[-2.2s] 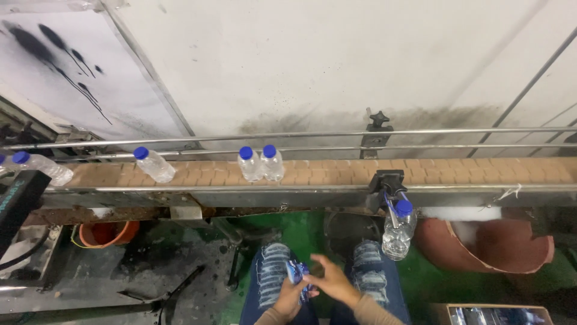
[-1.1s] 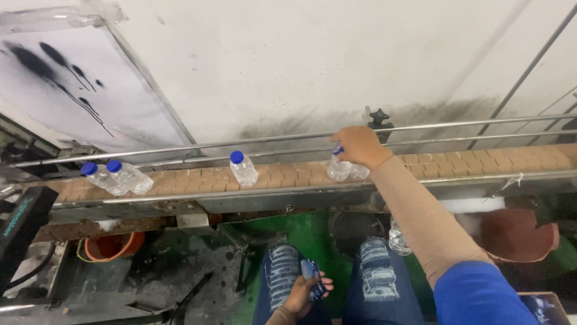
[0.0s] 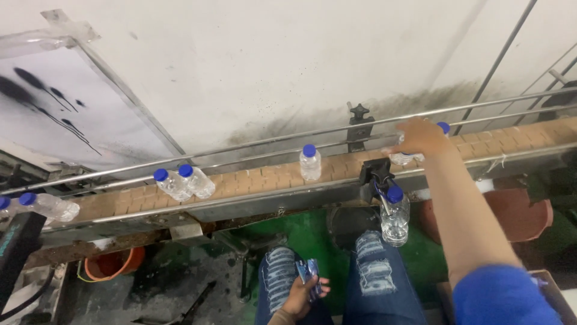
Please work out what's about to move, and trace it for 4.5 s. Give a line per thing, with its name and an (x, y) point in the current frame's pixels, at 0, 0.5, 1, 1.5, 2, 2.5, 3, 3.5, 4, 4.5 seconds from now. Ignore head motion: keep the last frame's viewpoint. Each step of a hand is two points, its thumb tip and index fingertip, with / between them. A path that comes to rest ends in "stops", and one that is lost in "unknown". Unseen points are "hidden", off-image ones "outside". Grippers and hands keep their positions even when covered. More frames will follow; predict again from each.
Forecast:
stack of blue bottle labels: (308, 277) (300, 277) (299, 277) (299, 276) (306, 277) (306, 278) (295, 275) (302, 278) (306, 279) (308, 279)
blue bottle label sleeve: (395, 144) (466, 130) (466, 130) (466, 130) (466, 130) hidden hidden hidden hidden hidden
blue bottle label sleeve: hidden hidden hidden (297, 254) (336, 151) (372, 146) (435, 137) stops
blue bottle label sleeve: hidden hidden hidden hidden hidden hidden (305, 263) (304, 149) (333, 149) (378, 138)
left hand: (316, 276)/(319, 273) (313, 275)/(314, 269) (306, 269)/(312, 270) (299, 267)/(309, 271) (311, 276)/(319, 269) (317, 276)/(315, 275) (300, 267)/(304, 266) (305, 275)/(312, 267) (314, 275)/(317, 276) (314, 273)/(316, 273)
right hand: (384, 151)/(395, 124) (306, 277)/(306, 263) (307, 262)/(306, 262) (301, 245)/(299, 250) (352, 150)/(330, 144) (371, 155)/(373, 121) (305, 271)/(306, 269) (305, 158)/(305, 155) (341, 152)/(336, 146) (378, 151)/(376, 141)

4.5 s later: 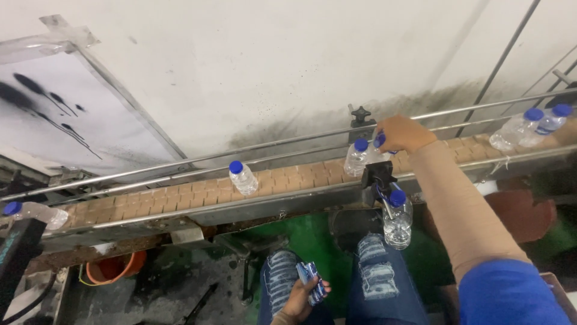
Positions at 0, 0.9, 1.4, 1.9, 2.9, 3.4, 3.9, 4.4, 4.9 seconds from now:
stack of blue bottle labels: (311, 282) (299, 281) (304, 282) (308, 281) (312, 282) (315, 278) stops
blue bottle label sleeve: (380, 143) (495, 137) (495, 137) (495, 137) hidden hidden hidden hidden hidden
blue bottle label sleeve: hidden hidden (349, 168) (383, 145) (466, 140) hidden hidden hidden hidden
left hand: (317, 276)/(319, 276) (309, 276)/(307, 278) (306, 276)/(316, 272) (314, 276)/(321, 272) stops
right hand: (379, 152)/(378, 142) (307, 284)/(310, 258) (341, 175)/(341, 177) (386, 148)/(388, 148) (344, 170)/(351, 163) (346, 182)/(347, 178) (354, 180)/(360, 181) stops

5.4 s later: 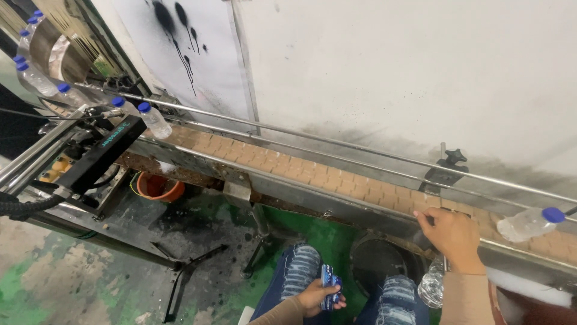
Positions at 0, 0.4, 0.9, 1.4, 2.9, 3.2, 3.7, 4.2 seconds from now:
blue bottle label sleeve: hidden hidden hidden hidden hidden (339, 281) (375, 171) (393, 199)
right hand: (418, 215)/(423, 219) (418, 214)/(422, 220) (418, 215)/(424, 219) (417, 215)/(424, 222) (333, 286)/(346, 262) (337, 283)/(340, 283) (364, 171)/(364, 167) (387, 199)/(397, 195)

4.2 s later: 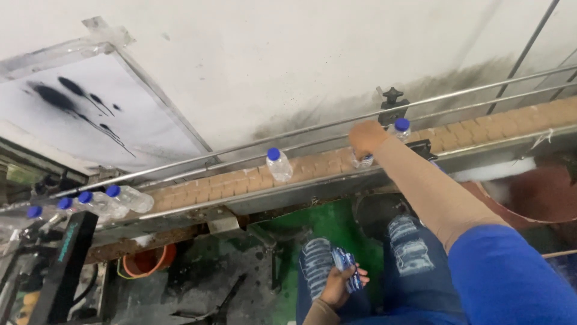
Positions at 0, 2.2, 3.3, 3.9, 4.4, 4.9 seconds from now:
stack of blue bottle labels: (346, 269) (353, 281) (345, 276) (334, 276) (347, 278) (352, 279)
blue bottle label sleeve: (363, 157) (563, 109) hidden hidden hidden hidden
blue bottle label sleeve: hidden (383, 169) (530, 119) stops
blue bottle label sleeve: hidden hidden hidden (372, 264) (415, 152) (424, 131)
left hand: (355, 265)/(357, 266) (366, 282)/(373, 289) (355, 275)/(362, 284) (342, 268)/(350, 276) (347, 270)/(358, 267) (359, 275)/(362, 275)
right hand: (358, 159)/(364, 151) (310, 177)/(313, 178) (340, 215)/(335, 205) (350, 275)/(351, 267) (354, 165)/(353, 158) (401, 145)/(397, 137)

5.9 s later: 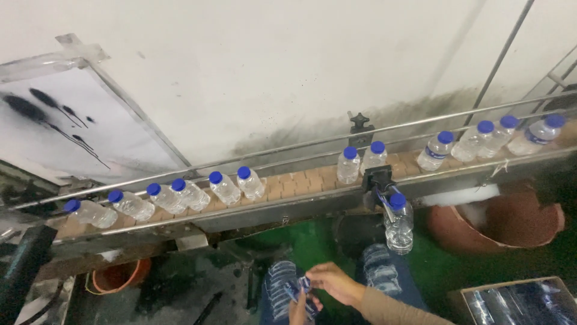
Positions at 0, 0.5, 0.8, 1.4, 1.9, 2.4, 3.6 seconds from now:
stack of blue bottle labels: (300, 299) (313, 301) (313, 300) (299, 296) (307, 297) (312, 296) (301, 295)
blue bottle label sleeve: (305, 283) (277, 159) (302, 172) (353, 170) stops
blue bottle label sleeve: hidden hidden hidden hidden (298, 221) (329, 159) (427, 149)
left hand: (303, 285)/(314, 294) (317, 292)/(322, 290) (322, 294)/(325, 294) (310, 288)/(311, 288) (302, 284)/(316, 281) (320, 294)/(324, 292) (297, 282)/(308, 283)
right hand: (306, 272)/(310, 279) (276, 164)/(278, 160) (308, 172)/(302, 167) (302, 293)/(298, 271) (294, 217)/(297, 224) (334, 164)/(329, 155) (293, 256)/(297, 259)

